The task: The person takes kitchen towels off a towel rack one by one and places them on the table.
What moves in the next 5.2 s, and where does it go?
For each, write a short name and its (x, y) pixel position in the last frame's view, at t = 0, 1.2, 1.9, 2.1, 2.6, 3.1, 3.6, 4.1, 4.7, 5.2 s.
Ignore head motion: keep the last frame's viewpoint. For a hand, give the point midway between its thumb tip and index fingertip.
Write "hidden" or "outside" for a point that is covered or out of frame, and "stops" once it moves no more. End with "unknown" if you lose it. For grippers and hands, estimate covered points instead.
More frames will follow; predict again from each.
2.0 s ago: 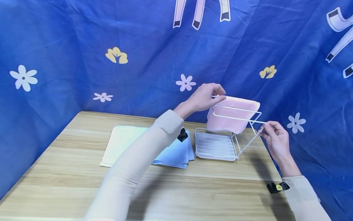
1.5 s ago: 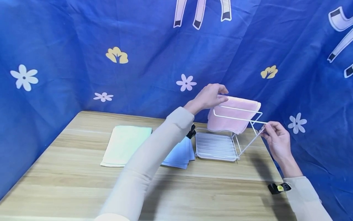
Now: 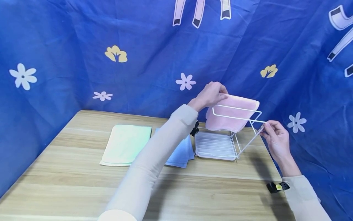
pink kitchen towel: (231, 113) (225, 104) (227, 98) (227, 96) (226, 90) (225, 84) (221, 81) (214, 76) (196, 80) (171, 89)
left hand: (219, 96) (216, 85) (215, 79) (214, 76) (211, 69) (207, 64) (201, 60) (196, 55) (177, 56) (159, 62)

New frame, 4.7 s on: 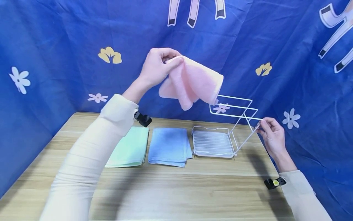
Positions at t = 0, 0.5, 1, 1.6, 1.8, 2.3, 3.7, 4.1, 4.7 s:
pink kitchen towel: (192, 82) (168, 91) (152, 101) (132, 116) (126, 119) (106, 128) hidden (56, 162) (63, 155)
left hand: (173, 57) (154, 64) (135, 77) (112, 93) (104, 97) (81, 107) unknown

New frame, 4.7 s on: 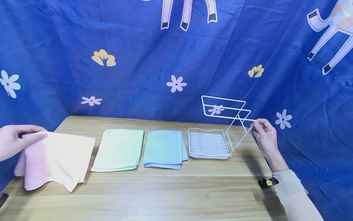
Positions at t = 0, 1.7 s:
pink kitchen towel: (55, 159) (65, 154)
left hand: (36, 134) (50, 127)

